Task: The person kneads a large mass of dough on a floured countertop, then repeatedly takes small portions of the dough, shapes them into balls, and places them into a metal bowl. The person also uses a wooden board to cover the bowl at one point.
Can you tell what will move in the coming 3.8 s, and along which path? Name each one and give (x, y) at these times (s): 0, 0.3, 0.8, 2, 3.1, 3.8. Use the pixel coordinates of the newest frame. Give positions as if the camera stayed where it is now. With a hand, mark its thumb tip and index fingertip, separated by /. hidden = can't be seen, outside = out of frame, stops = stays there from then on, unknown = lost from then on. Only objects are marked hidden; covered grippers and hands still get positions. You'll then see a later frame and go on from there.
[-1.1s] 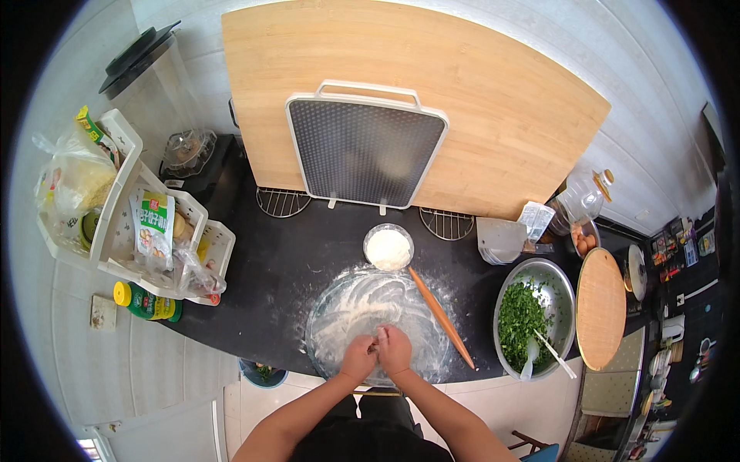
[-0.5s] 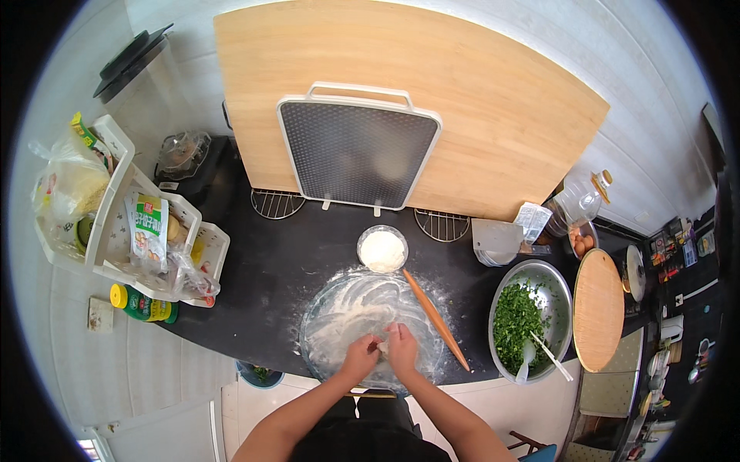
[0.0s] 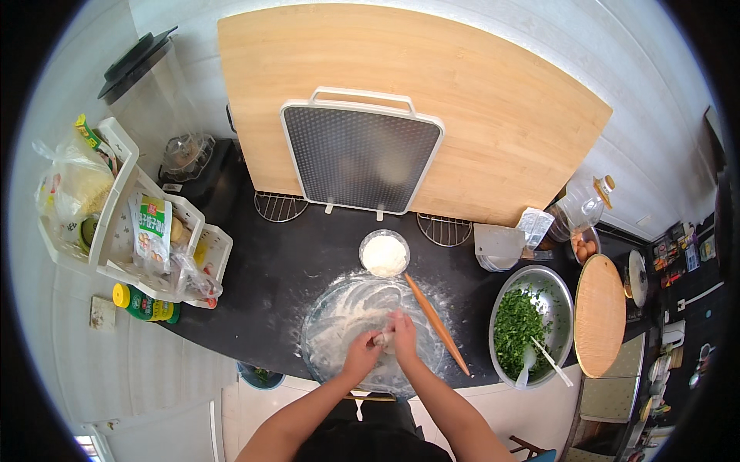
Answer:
small lump of dough: (383, 340) (378, 343) (383, 342) (379, 339) (353, 345) (356, 338)
left hand: (381, 348)/(382, 336) (378, 347)/(379, 337) (380, 349)/(383, 337) (375, 342)/(378, 335) (336, 345)/(339, 336) (347, 342)/(345, 330)
right hand: (396, 313)/(390, 317) (379, 329)/(383, 325) (387, 325)/(389, 323) (384, 323)/(386, 321) (366, 357)/(365, 344) (372, 335)/(383, 311)

